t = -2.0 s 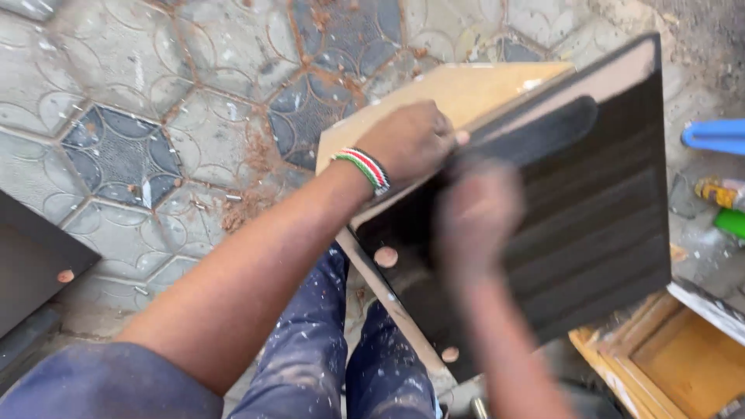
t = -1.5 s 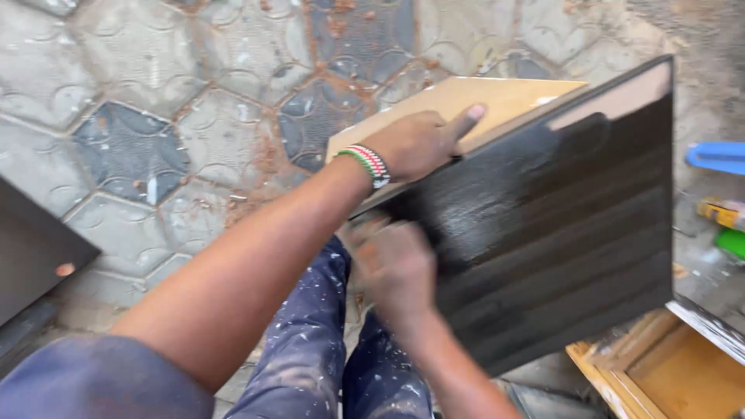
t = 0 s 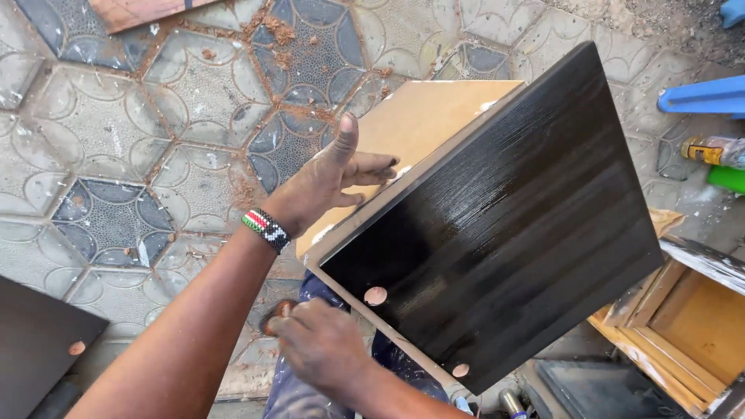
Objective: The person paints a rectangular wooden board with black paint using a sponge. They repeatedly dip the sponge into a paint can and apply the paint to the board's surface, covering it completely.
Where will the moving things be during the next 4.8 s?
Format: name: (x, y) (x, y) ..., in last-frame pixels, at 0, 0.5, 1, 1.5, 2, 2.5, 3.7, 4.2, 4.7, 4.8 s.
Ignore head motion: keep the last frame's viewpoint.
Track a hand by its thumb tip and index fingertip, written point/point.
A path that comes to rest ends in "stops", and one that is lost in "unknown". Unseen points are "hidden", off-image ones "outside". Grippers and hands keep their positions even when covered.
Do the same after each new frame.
paint-soaked sponge with orange cloth: (279, 318) (628, 11) (553, 192) (492, 337) (489, 331) (472, 308) (475, 310) (470, 311) stops
left hand: (342, 119)/(400, 155) (350, 131)/(389, 154) (218, 184)/(280, 152) (500, 330)/(477, 348) (525, 390)/(508, 397) (469, 375)/(463, 378) (472, 367)/(464, 360) (476, 368)/(467, 361) (480, 373)/(471, 366) (478, 373)/(471, 367)
right hand: (294, 316)/(289, 305) (634, 9)/outside (355, 231)/(365, 228) (503, 341)/(498, 324) (495, 327)/(490, 324) (477, 305)/(472, 300) (480, 309)/(475, 304) (476, 310)/(475, 308) stops

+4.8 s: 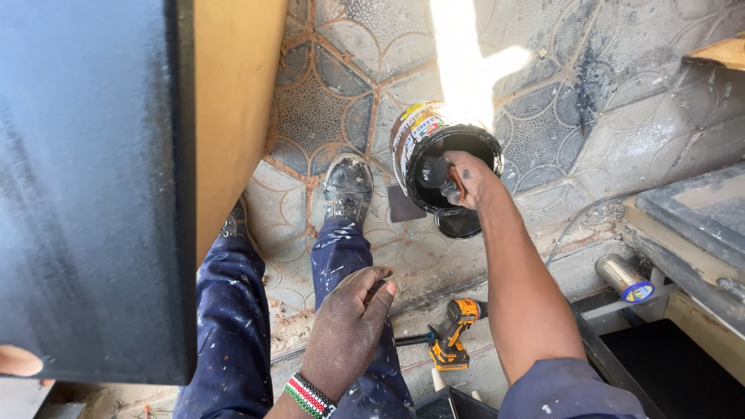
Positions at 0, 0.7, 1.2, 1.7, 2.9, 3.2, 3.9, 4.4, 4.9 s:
black painted wooden board: (91, 186) (91, 186) outside outside outside outside outside outside (193, 230)
paint-soaked sponge with orange cloth: (438, 173) (427, 244) (206, 155) (202, 216) (198, 322) hidden outside (48, 411) hidden
left hand: (392, 285)/(394, 275) (55, 383)/(11, 395) (91, 290)/(92, 296) (116, 267)/(106, 301) (71, 314)/(71, 315) (123, 273)/(87, 309) (99, 294)/(34, 322) outside outside
right hand: (440, 162)/(445, 170) (427, 229)/(405, 203) (190, 175)/(215, 137) (219, 188)/(242, 207) (209, 287)/(203, 285) unknown

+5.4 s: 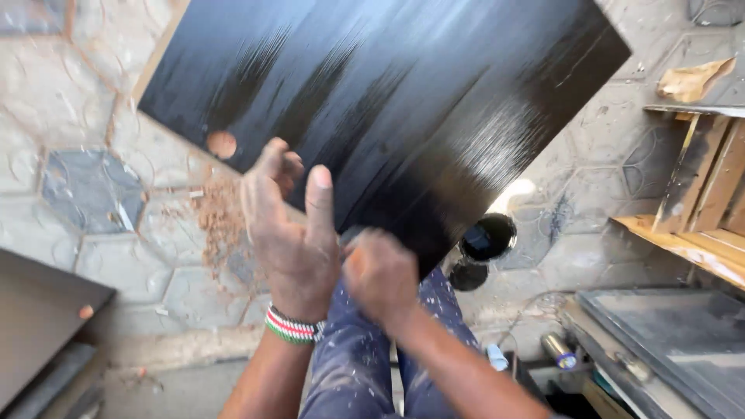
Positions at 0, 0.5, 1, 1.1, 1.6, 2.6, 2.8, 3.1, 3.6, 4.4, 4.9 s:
black painted wooden board: (378, 93) (378, 93) (378, 93) (378, 93) (378, 93) (378, 93) (378, 93) (378, 93) (393, 92) (387, 80) (386, 76)
paint-soaked sponge with orange cloth: (353, 242) (485, 243) (476, 229) (473, 229) (466, 238) (527, 215) (543, 200) (590, 212) (467, 144) outside (458, 99)
open can of black paint: (488, 235) (488, 235) (488, 235) (488, 235) (488, 235) (504, 203) (505, 187) (508, 199) stops
left hand: (321, 176)/(286, 149) (500, 279)/(497, 271) (465, 272)/(452, 259) (466, 263)/(450, 254) (445, 221)/(438, 227) (499, 198)/(470, 203) (501, 199)/(474, 201) (523, 261)/(514, 275) (375, 243)/(319, 242) (388, 236)/(375, 262) (387, 235)/(372, 264)
right hand: (363, 251)/(359, 248) (491, 247)/(490, 239) (476, 222)/(475, 224) (477, 226)/(475, 220) (472, 236)/(469, 235) (537, 215)/(532, 208) (555, 205)/(552, 197) (603, 218)/(583, 206) (469, 143)/(476, 123) outside (481, 97)/(469, 91)

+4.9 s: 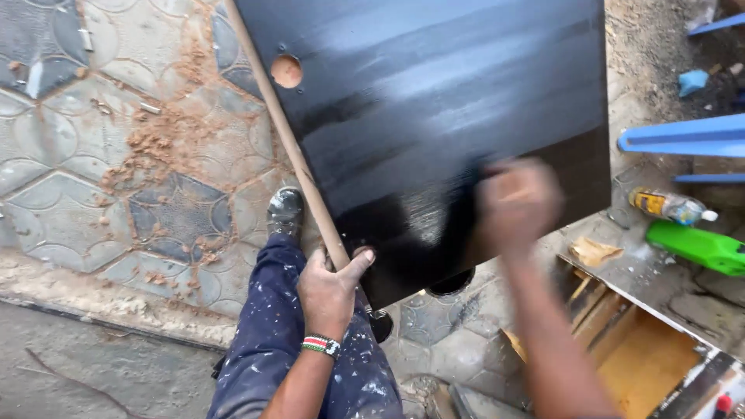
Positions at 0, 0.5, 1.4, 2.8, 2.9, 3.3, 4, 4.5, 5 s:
black painted wooden board: (436, 122) (445, 133) (427, 124) (419, 125) stops
paint-soaked sponge with orange cloth: (489, 175) (316, 244) (484, 154) (429, 271) (431, 269) (431, 273) (430, 277) (502, 314) (480, 158)
left hand: (371, 255)/(340, 277) (351, 264)/(340, 265) (368, 259)/(343, 272) (429, 301)/(422, 304) (425, 298)/(419, 301) (429, 301)/(411, 313) (426, 309)/(413, 321) (466, 338)/(461, 337) (337, 76)/(354, 75)
right hand: (507, 183)/(501, 172) (354, 239)/(344, 233) (498, 157)/(488, 153) (427, 266)/(426, 264) (431, 268)/(428, 265) (436, 274)/(437, 272) (433, 277)/(439, 280) (513, 304)/(500, 302) (480, 160)/(487, 150)

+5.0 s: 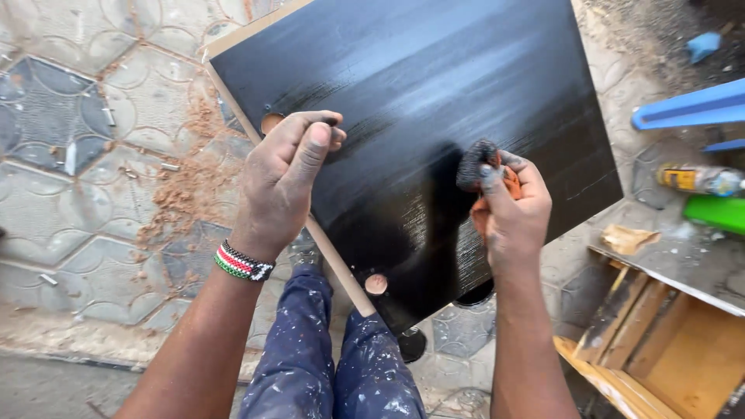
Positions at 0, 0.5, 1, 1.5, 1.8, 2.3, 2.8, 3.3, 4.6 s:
paint-soaked sponge with orange cloth: (482, 169) (395, 190) (428, 173) (599, 81) (416, 190) (598, 69) (340, 187) (467, 101) (439, 276)
left hand: (323, 126)/(341, 118) (397, 76)/(398, 71) (403, 51)/(388, 74) (394, 64)/(386, 90) (396, 57)/(411, 72) (384, 37)/(405, 53) (402, 8)/(419, 39) outside/(391, 18) (508, 179)/(506, 181)
right hand: (482, 171)/(488, 159) (418, 190)/(403, 187) (432, 177)/(427, 186) (602, 90)/(598, 80) (418, 197)/(411, 191) (602, 73)/(596, 63) (346, 199)/(340, 195) (466, 119)/(466, 112) (445, 290)/(446, 277)

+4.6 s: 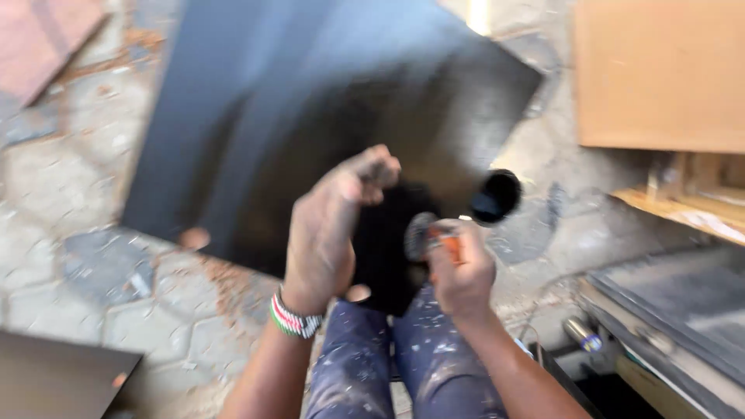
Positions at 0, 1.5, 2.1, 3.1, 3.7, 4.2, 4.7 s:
black painted wooden board: (320, 134) (320, 134) (320, 134) (310, 131) (312, 125) (306, 140) (286, 135)
paint-soaked sponge with orange cloth: (425, 237) (480, 212) (504, 208) (299, 111) (322, 57) outside (249, 198)
left hand: (355, 188)/(389, 160) (495, 229)/(474, 217) (519, 241)/(517, 238) (100, 100)/(152, 106) (130, 73)/(180, 100) (132, 88)/(169, 117) (17, 83)/(58, 127)
right hand: (435, 247)/(432, 234) (478, 205)/(482, 207) (500, 195)/(505, 203) (297, 130)/(290, 132) (334, 63)/(328, 63) outside (262, 195)/(264, 205)

